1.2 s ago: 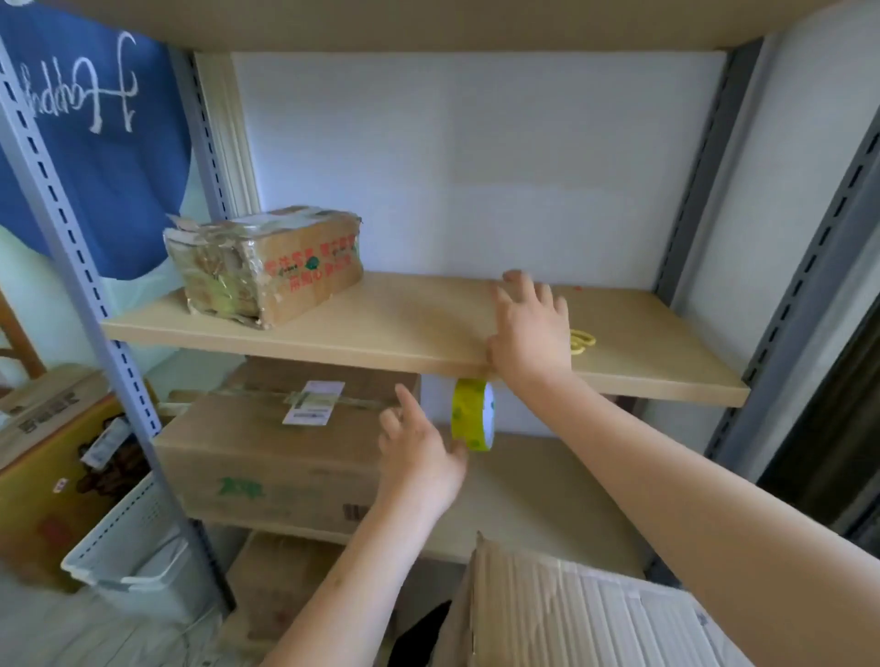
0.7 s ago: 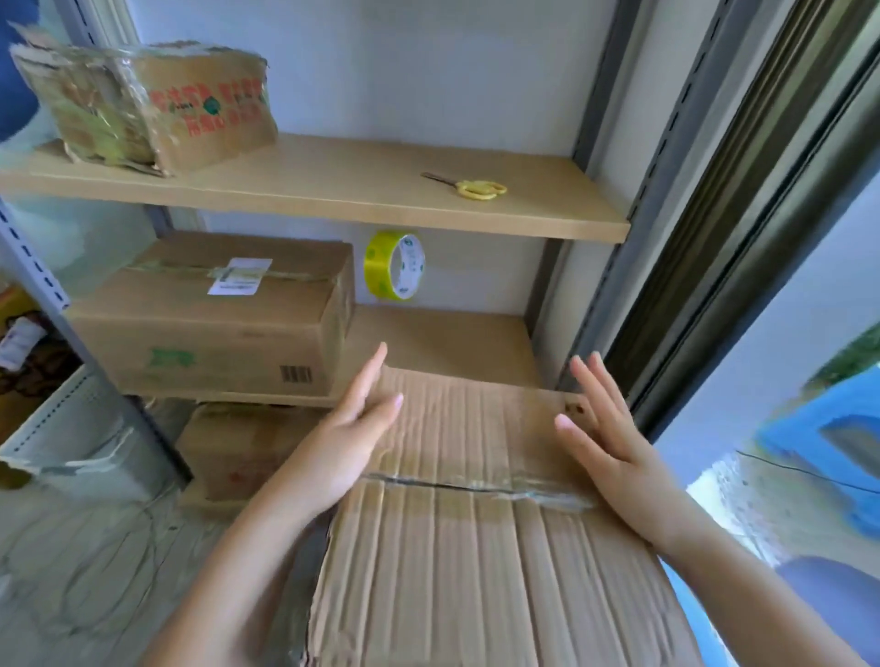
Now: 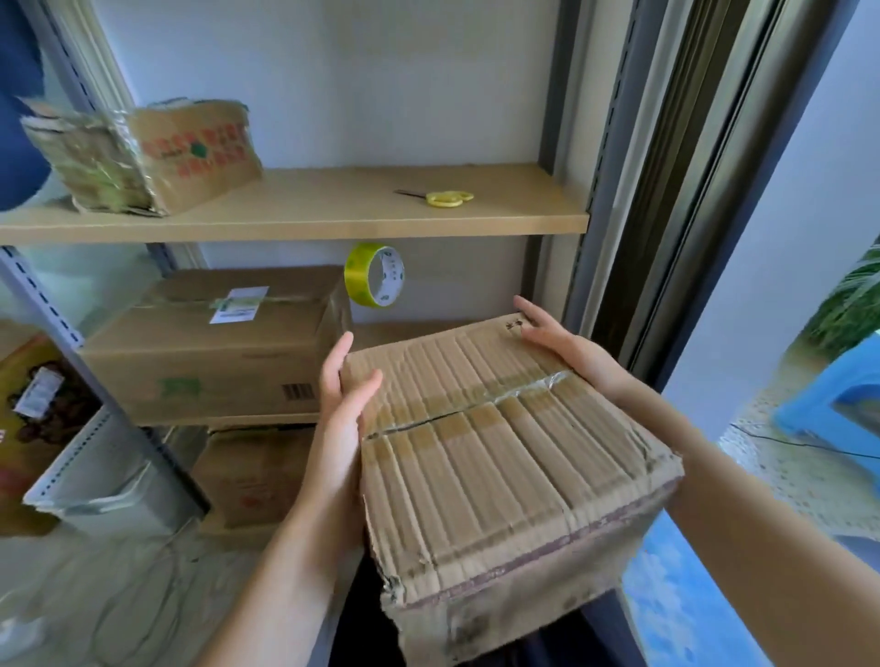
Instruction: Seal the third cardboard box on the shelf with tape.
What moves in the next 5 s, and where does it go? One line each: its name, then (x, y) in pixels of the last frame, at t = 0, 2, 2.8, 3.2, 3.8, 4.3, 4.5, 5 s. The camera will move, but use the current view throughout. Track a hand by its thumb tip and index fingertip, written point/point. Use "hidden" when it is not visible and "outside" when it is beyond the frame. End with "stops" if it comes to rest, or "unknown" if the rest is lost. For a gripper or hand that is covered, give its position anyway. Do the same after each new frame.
cardboard box with purple print: (502, 481) (483, 415) (492, 391) (496, 338) (486, 338) (442, 324) (449, 320) (439, 314)
left hand: (374, 367)/(364, 330) (441, 325)/(440, 322) (416, 335)/(379, 355) (453, 314)/(445, 301) (438, 366)/(427, 363) (438, 402)/(382, 349) (430, 372)/(409, 362) (391, 392)/(352, 362)
right hand: (513, 333)/(510, 307) (579, 373)/(569, 357) (596, 346)/(581, 356) (548, 342)/(546, 342) (511, 366)/(529, 361) (488, 357)/(534, 319) (480, 347)/(497, 329) (454, 408)/(470, 379)

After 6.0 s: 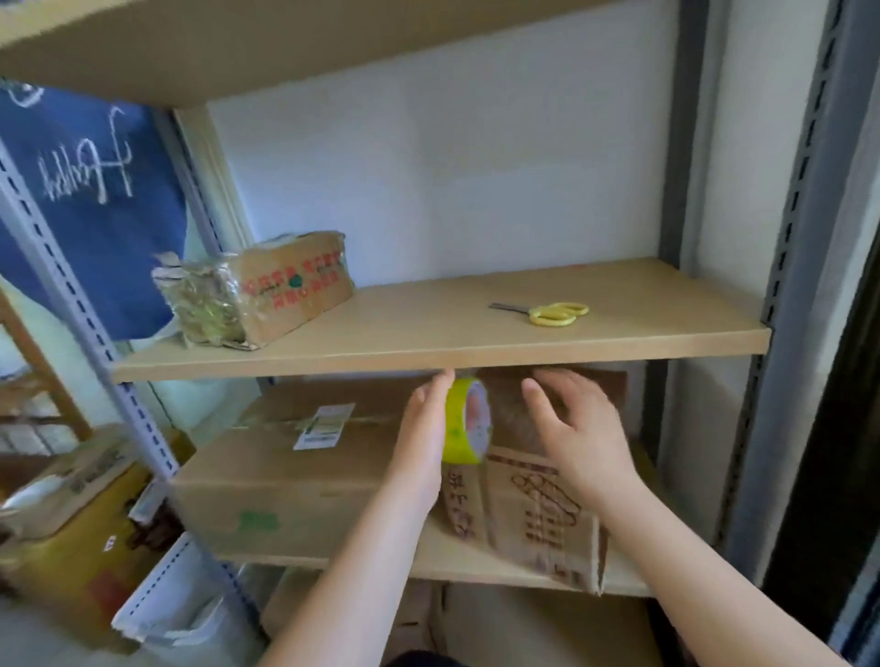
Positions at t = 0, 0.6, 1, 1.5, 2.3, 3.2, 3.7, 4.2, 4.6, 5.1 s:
cardboard box with purple print: (529, 488) (529, 488) (529, 488) (529, 488) (529, 488) (516, 461) (494, 469) (498, 467) (494, 464) (515, 475)
yellow-green tape roll: (466, 419) (432, 417) (542, 541) (465, 511) (442, 482) (418, 491) (377, 459) (458, 484) (477, 500) (445, 474)
left hand: (451, 369)/(462, 382) (451, 353)/(464, 383) (569, 535)/(561, 571) (514, 529)/(490, 522) (491, 492)/(462, 492) (457, 495)/(425, 498) (412, 480)/(391, 478) (500, 501)/(480, 513) (503, 532)/(465, 529) (476, 501)/(442, 503)
right hand: (530, 381)/(528, 373) (442, 327)/(433, 341) (596, 468)/(585, 462) (656, 496)/(647, 488) (583, 462)/(627, 428) (615, 505)/(584, 439) (594, 495)/(557, 442) (607, 455)/(596, 459) (535, 497)/(514, 442) (584, 527)/(543, 468)

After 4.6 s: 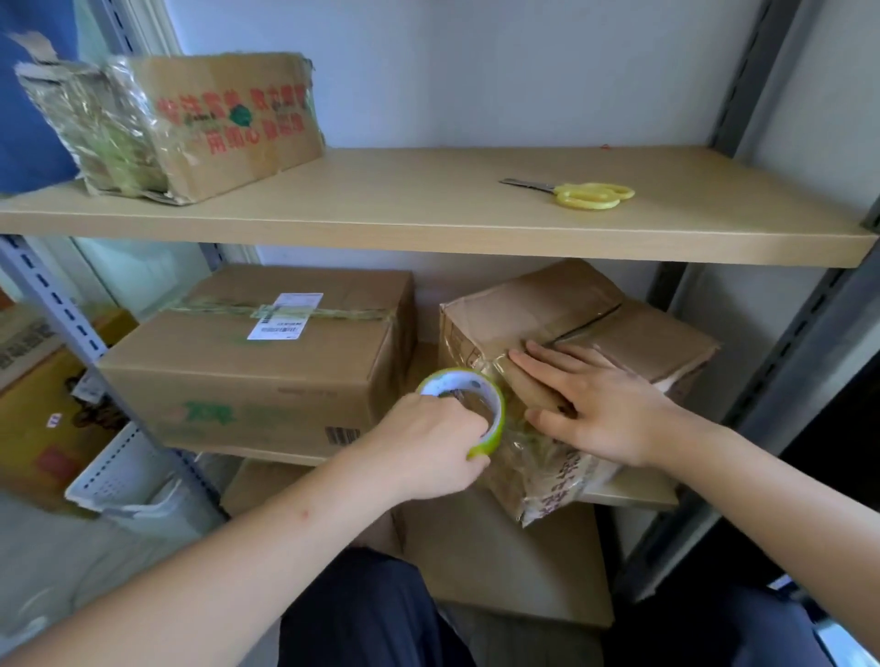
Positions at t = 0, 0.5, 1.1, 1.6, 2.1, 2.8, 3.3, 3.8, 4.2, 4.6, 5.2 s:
cardboard box with purple print: (564, 385) (594, 407) (630, 445) (662, 441) (637, 434) (673, 428) (612, 411) (593, 406) (576, 396) (549, 377) (525, 372)
yellow-green tape roll: (462, 410) (427, 379) (391, 368) (454, 388) (436, 404) (444, 392) (433, 376) (438, 355) (432, 342) (440, 318) (419, 303)
left hand: (487, 444)/(446, 440) (459, 410)/(421, 410) (447, 394)/(389, 392) (484, 423)/(467, 425) (472, 445)/(460, 438) (466, 442)/(463, 432) (462, 409)/(449, 425) (449, 388)/(435, 386) (435, 368)/(448, 347) (434, 344)/(440, 341) (440, 329)/(427, 325)
right hand: (531, 412)/(510, 348) (581, 446)/(543, 381) (655, 467)/(594, 407) (488, 361)/(518, 313) (451, 371)/(488, 320) (487, 370)/(505, 325) (579, 312)/(631, 282) (577, 311)/(616, 280) (584, 290)/(618, 274) (586, 291)/(612, 281) (577, 279)/(578, 284)

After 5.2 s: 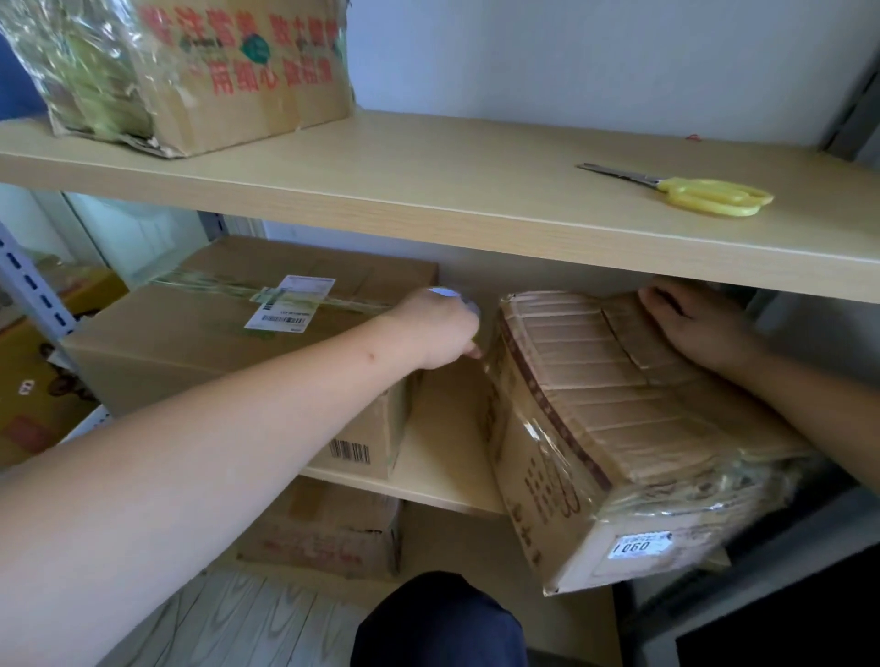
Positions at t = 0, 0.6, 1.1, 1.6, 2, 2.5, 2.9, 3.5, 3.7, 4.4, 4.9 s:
cardboard box with purple print: (633, 440) (626, 450) (637, 413) (655, 412) (659, 419) (659, 430) (669, 440) (658, 439) (685, 439) stops
yellow-green tape roll: (451, 305) (492, 344) (534, 385) (561, 410) (547, 416) (482, 361) (469, 359) (499, 353) (523, 398) (525, 385) (526, 394)
yellow-handled scissors: (689, 191) (689, 191) (689, 191) (689, 191) (689, 191) (689, 191) (689, 191) (689, 191) (689, 191) (672, 190) (695, 232)
left hand: (474, 339)/(457, 332) (475, 344)/(475, 350) (567, 427)/(536, 455) (593, 456)/(536, 454) (561, 455)/(521, 428) (520, 409)/(469, 391) (505, 404)/(458, 387) (531, 407)/(477, 388) (538, 443)/(511, 424) (556, 428)/(542, 434) (560, 435)/(532, 435)
right hand: (641, 294)/(636, 299) (624, 293)/(618, 304) (506, 312)/(516, 259) (549, 320)/(537, 283) (554, 338)/(536, 295) (570, 365)/(539, 317) (593, 392)/(558, 340) (613, 467)/(563, 360) (674, 473)/(616, 388) (758, 145)/(755, 159) (719, 263)/(752, 246)

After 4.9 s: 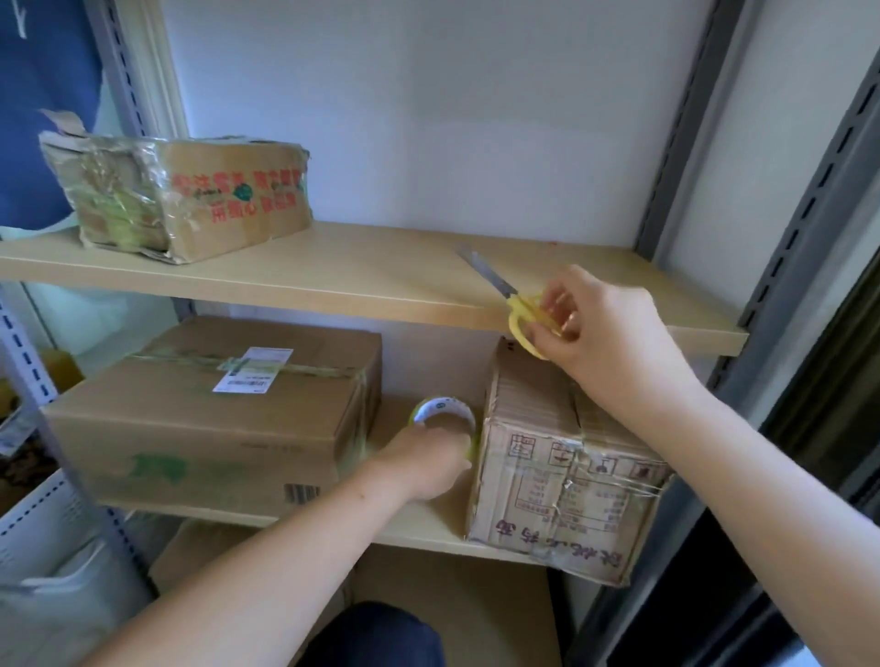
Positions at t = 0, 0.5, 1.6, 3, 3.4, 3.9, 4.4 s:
yellow-green tape roll: (444, 425) (443, 426) (433, 409) (429, 426) (410, 429) (383, 438) (407, 422)
yellow-handled scissors: (520, 305) (473, 534) (453, 558) (433, 479) (418, 479) (424, 485) (428, 495)
left hand: (472, 455)/(450, 457) (466, 453)/(453, 453) (447, 428)/(444, 432) (436, 426)/(428, 431) (424, 426)/(411, 432) (422, 435)/(415, 444) (425, 392)/(425, 399)
right hand: (518, 322)/(538, 312) (461, 541)/(454, 542) (415, 582)/(430, 533) (423, 482)/(408, 480) (406, 472)/(395, 494) (417, 484)/(402, 483) (407, 487)/(411, 536)

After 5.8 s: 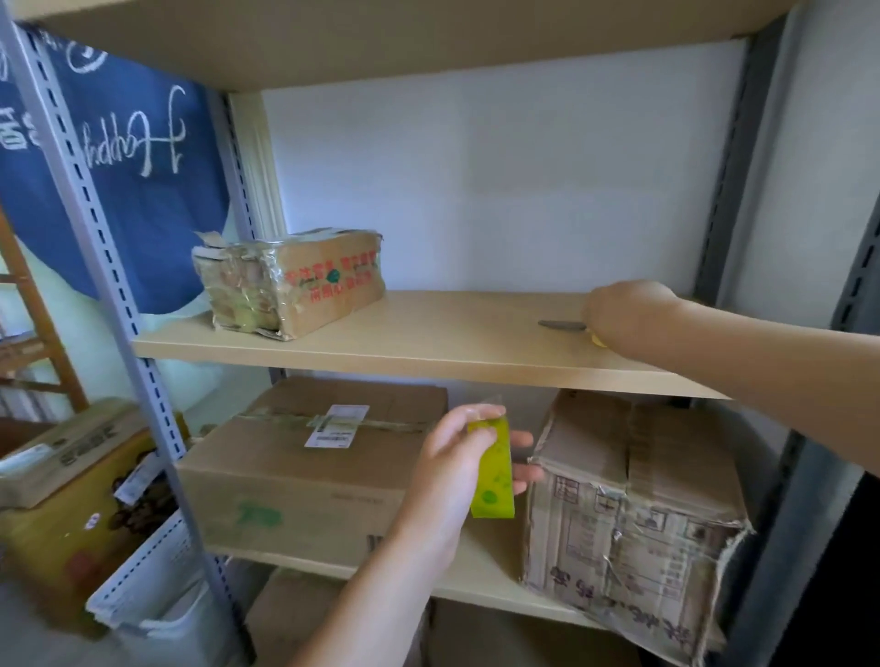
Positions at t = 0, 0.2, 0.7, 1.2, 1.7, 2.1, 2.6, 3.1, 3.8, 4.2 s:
cardboard box with purple print: (635, 523) (635, 523) (635, 523) (635, 523) (635, 523) (629, 516) (632, 514) (620, 507) (692, 596) (684, 609)
yellow-green tape roll: (491, 468) (494, 472) (498, 456) (499, 439) (494, 427) stops
yellow-handled scissors: (584, 330) (589, 331) (613, 332) stops
left hand: (492, 430)/(508, 414) (497, 436)/(515, 419) (508, 413)/(520, 397) (502, 385)/(501, 400) (498, 378)/(503, 390) (478, 505)/(493, 497) (541, 450)/(555, 460) (582, 509)/(549, 487) (610, 620)/(586, 547) outside/(554, 545)
right hand: (619, 316)/(608, 320) (630, 324)/(616, 323) (498, 403)/(501, 389) (518, 339)/(502, 346) (487, 348)/(507, 297) (672, 479)/(659, 473) (703, 496)/(722, 467) (677, 529)/(696, 498) (800, 584)/(789, 506) (744, 551)/(736, 508)

